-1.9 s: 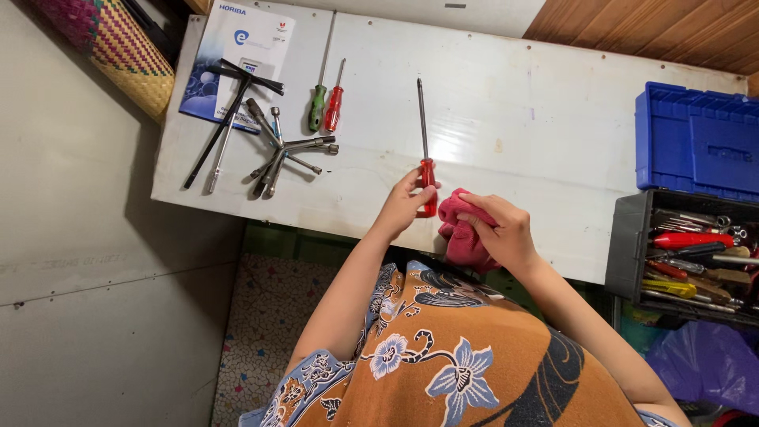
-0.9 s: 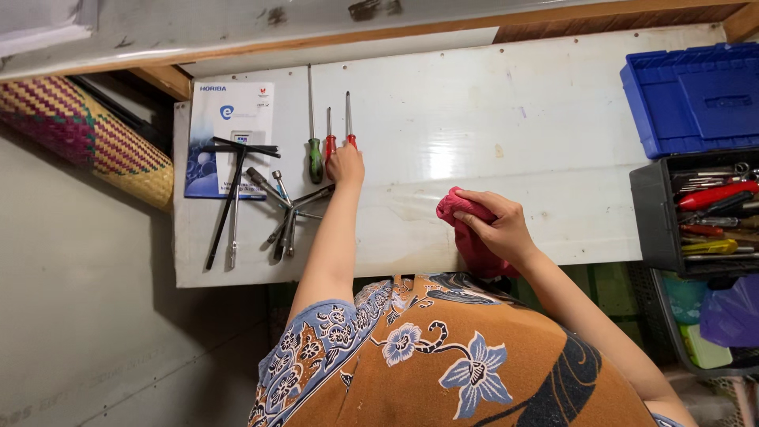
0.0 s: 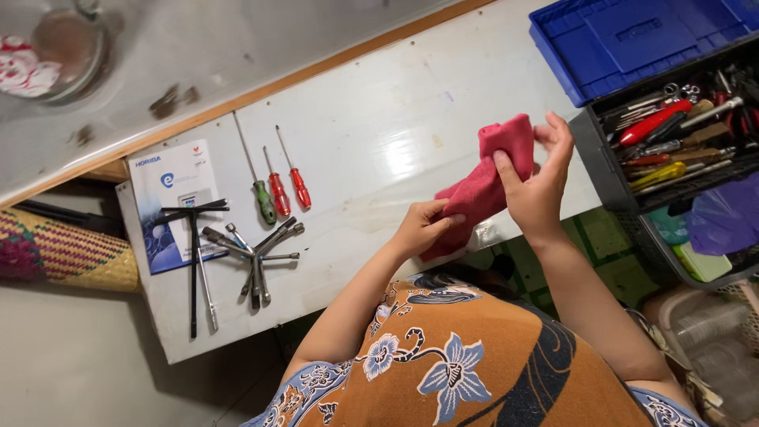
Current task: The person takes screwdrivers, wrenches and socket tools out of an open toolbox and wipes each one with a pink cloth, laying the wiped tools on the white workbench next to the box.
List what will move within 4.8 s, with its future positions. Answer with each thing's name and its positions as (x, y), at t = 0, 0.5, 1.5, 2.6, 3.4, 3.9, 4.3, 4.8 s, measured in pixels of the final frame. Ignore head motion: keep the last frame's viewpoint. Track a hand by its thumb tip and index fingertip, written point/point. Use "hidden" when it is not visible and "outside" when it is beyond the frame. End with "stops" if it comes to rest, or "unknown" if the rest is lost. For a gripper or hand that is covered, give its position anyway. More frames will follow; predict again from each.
pink cloth: (482, 187) (537, 226) (632, 233) (625, 231) (592, 213) (533, 220) (534, 229) (529, 225)
black-handled screwdriver: hidden hidden hidden hidden (573, 151) (534, 186) (522, 206) (519, 202)
left hand: (462, 221)/(465, 207) (546, 182)/(544, 188) (589, 147)/(598, 143) (575, 136)/(580, 134) (558, 161)/(551, 157) (512, 202)/(505, 196) (508, 229)/(500, 214) (505, 223)/(495, 215)
right hand: (496, 155)/(547, 117) (538, 240)/(552, 181) (679, 220)/(650, 206) (671, 220)/(645, 206) (636, 188)/(607, 178) (553, 208)/(533, 190) (535, 204)/(514, 196) (538, 188)/(520, 188)

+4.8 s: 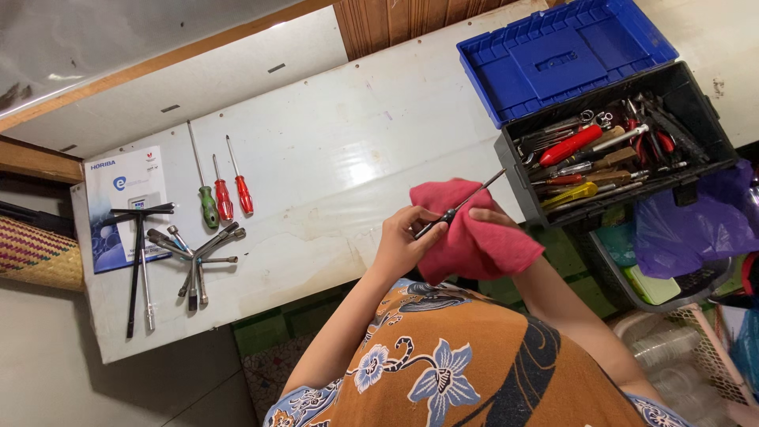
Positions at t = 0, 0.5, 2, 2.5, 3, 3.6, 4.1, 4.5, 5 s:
pink cloth: (472, 232) (525, 210) (485, 226) (503, 210) (462, 231) (470, 244) (472, 233) (494, 236) (472, 236)
black-handled screwdriver: (459, 208) (440, 207) (476, 208) (444, 185) (468, 200) (439, 207) (430, 198) (440, 207) (440, 202)
left hand: (445, 227)/(437, 219) (426, 228)/(419, 219) (437, 214)/(437, 219) (425, 206)/(427, 201) (443, 225)/(453, 218) (436, 200)/(437, 198) (422, 189)/(423, 187) (430, 201)/(431, 198) (433, 196)/(445, 191)
right hand: (481, 197)/(466, 197) (539, 165)/(522, 170) (487, 195)/(484, 191) (525, 177)/(512, 170) (454, 219)/(452, 201) (450, 224)/(457, 211) (453, 230)/(465, 192) (480, 207)/(488, 181) (462, 235)/(468, 206)

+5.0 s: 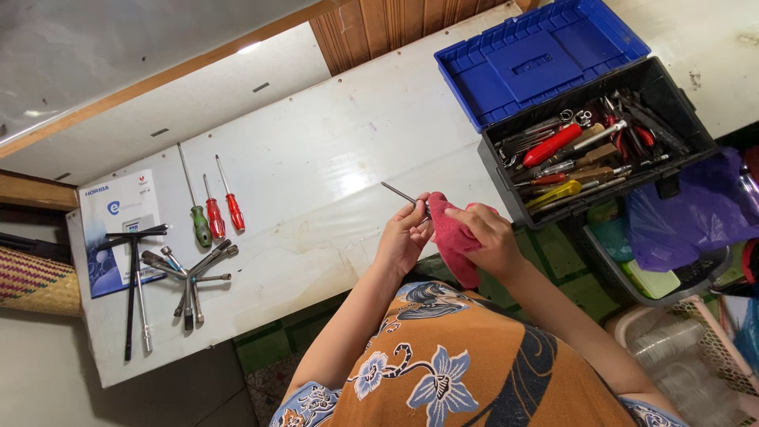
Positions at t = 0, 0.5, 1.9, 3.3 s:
pink cloth: (455, 238) (453, 227) (427, 253) (432, 244)
black-handled screwdriver: (425, 208) (422, 195) (399, 188) (414, 196)
left hand: (417, 202)/(429, 196) (420, 202)/(428, 190) (393, 186)/(410, 182) (404, 200)/(417, 200)
right hand: (445, 238)/(449, 209) (452, 218)/(451, 184) (413, 244)/(408, 225) (414, 231)/(413, 213)

